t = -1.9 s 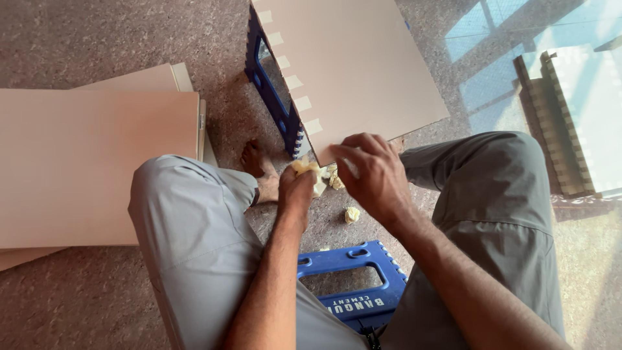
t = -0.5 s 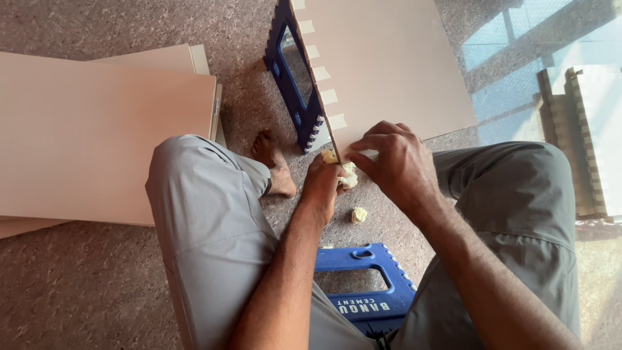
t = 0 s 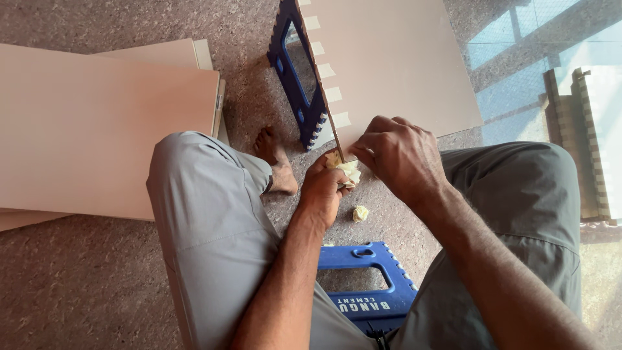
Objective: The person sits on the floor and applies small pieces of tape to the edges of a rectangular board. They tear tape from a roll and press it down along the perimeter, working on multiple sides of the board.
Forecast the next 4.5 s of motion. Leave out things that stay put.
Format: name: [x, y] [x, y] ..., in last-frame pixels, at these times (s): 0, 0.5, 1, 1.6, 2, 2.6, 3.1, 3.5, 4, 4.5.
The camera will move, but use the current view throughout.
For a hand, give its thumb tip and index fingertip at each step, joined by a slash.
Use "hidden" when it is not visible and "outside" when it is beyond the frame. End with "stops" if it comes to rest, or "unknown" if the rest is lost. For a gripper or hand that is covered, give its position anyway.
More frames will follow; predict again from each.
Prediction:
beige rectangular board with taped edge: [383, 58] [382, 60] [377, 58] [373, 51] [375, 45] [376, 27] [382, 3] outside outside outside
crumpled wad of masking tape: [344, 170] [345, 170] [341, 170] [332, 169] [301, 168] [330, 165] [378, 160] [399, 139] [423, 128] [428, 124]
left hand: [345, 177]/[348, 152] [346, 177]/[348, 154] [341, 179]/[346, 156] [330, 184]/[323, 159] [302, 162]/[301, 160] [327, 119]/[330, 136] [383, 134]/[381, 147] [399, 111]/[400, 112] [440, 95]/[429, 114] [438, 96]/[428, 105]
right hand: [352, 154]/[359, 147] [355, 153]/[361, 146] [357, 151]/[362, 145] [353, 156]/[355, 152] [378, 131]/[373, 127] [358, 187]/[362, 195] [407, 159]/[397, 164] [479, 134]/[495, 128] [451, 107]/[475, 52] [450, 99]/[466, 61]

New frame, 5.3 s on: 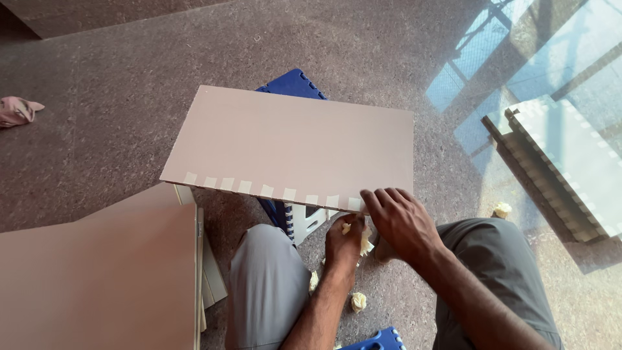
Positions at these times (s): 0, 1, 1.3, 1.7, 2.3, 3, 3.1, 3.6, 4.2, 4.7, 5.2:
crumpled wad of masking tape: [363, 241] [364, 236] [358, 222] [348, 237] [329, 264] [347, 235] [349, 234] [367, 239] [373, 242] [358, 244] [354, 239]
left hand: [359, 215]/[361, 219] [369, 222]/[364, 224] [360, 221]/[351, 220] [358, 255]/[367, 248] [333, 240]/[331, 237] [344, 199]/[347, 208] [346, 196]/[352, 206] [362, 208]/[368, 210] [361, 226]/[358, 219] [362, 214]/[357, 212] [358, 211]/[356, 207]
right hand: [380, 216]/[369, 191] [374, 257]/[372, 249] [371, 257]/[369, 250] [367, 227]/[374, 189] [354, 206]/[366, 171] [360, 202]/[364, 170] [362, 188]/[365, 168] [385, 203]/[387, 181] [366, 191]/[371, 169] [369, 188]/[367, 181] [362, 203]/[364, 195]

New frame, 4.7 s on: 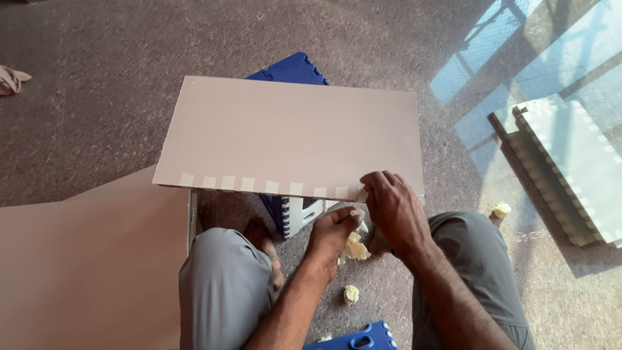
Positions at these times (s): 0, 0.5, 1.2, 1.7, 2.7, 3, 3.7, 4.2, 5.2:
crumpled wad of masking tape: [355, 247] [351, 242] [341, 263] [354, 251] [339, 246] [346, 240] [339, 247] [346, 243] [349, 240]
left hand: [361, 217]/[356, 213] [357, 213]/[355, 208] [338, 230]/[338, 235] [355, 222]/[353, 207] [334, 221]/[341, 231] [335, 207]/[346, 215] [338, 216]/[342, 215] [336, 216]/[353, 221] [342, 210]/[352, 217]
right hand: [370, 190]/[369, 182] [362, 205]/[365, 196] [355, 208]/[368, 163] [357, 200]/[362, 176] [355, 218]/[365, 185] [355, 226]/[355, 203] [334, 214]/[336, 184] [356, 221]/[364, 202] [339, 192]/[346, 165]

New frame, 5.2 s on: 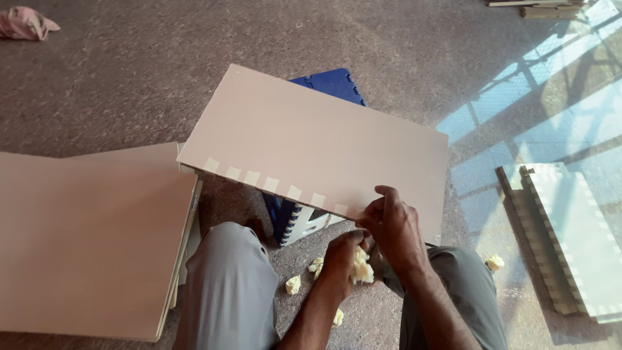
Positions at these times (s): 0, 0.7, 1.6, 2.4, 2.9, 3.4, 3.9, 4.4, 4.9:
crumpled wad of masking tape: [362, 266] [357, 260] [364, 274] [343, 277] [345, 283] [343, 278] [339, 271] [338, 273] [344, 279]
left hand: [361, 235]/[369, 243] [340, 224]/[352, 234] [350, 244]/[358, 240] [332, 230]/[344, 244] [346, 241]/[352, 252] [339, 227]/[349, 246] [339, 242]/[340, 233] [334, 243]/[339, 239] [348, 243]/[348, 247]
right hand: [366, 217]/[378, 192] [361, 218]/[371, 209] [357, 218]/[361, 192] [343, 229]/[366, 185] [351, 217]/[357, 194] [349, 220]/[352, 200] [353, 261]/[353, 263] [385, 222]/[373, 220] [357, 222]/[373, 183]

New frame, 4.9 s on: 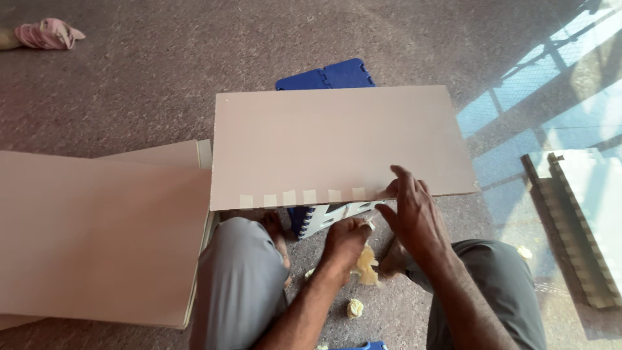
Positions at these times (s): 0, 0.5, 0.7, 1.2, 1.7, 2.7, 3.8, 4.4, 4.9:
beige rectangular board with taped edge: [338, 144] [335, 143] [336, 141] [338, 143] [335, 143] [335, 143] [337, 146] [330, 149] [325, 150]
crumpled wad of masking tape: [366, 265] [373, 253] [377, 253] [376, 246] [378, 244] [326, 286] [330, 267] [280, 271] [302, 260]
left hand: [370, 229]/[369, 233] [376, 221]/[357, 217] [372, 220]/[378, 225] [373, 202]/[380, 217] [372, 211]/[377, 213] [338, 245]/[324, 236] [319, 234]/[323, 231] [288, 226]/[288, 227] [310, 212]/[310, 233]
right hand: [379, 208]/[394, 168] [383, 191]/[390, 170] [382, 193]/[397, 167] [392, 189]/[400, 182] [382, 214]/[386, 200] [360, 192]/[366, 169] [328, 212]/[338, 175] [332, 199]/[337, 177] [331, 200]/[338, 185]

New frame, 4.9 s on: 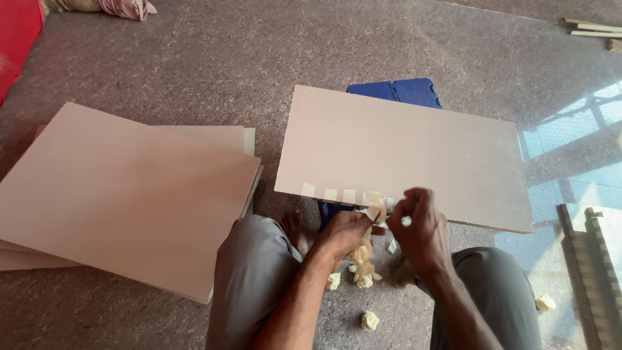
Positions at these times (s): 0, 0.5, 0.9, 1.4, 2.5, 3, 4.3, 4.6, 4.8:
crumpled wad of masking tape: [362, 258] [376, 269] [378, 268] [381, 260] [372, 258] [381, 284] hidden hidden [361, 265]
left hand: [378, 214]/[371, 234] [379, 234]/[378, 232] [388, 238]/[375, 215] [383, 223]/[382, 217] [388, 226]/[383, 223] [380, 252]/[372, 237] [381, 242]/[404, 249] [386, 241]/[405, 241] [355, 231]/[359, 209]
right hand: [401, 207]/[410, 194] [404, 211]/[411, 194] [392, 208]/[407, 172] [400, 193]/[413, 166] [389, 269]/[387, 248] [393, 210]/[406, 189] [391, 236]/[399, 228] [392, 244]/[383, 239] [375, 240]/[364, 239]

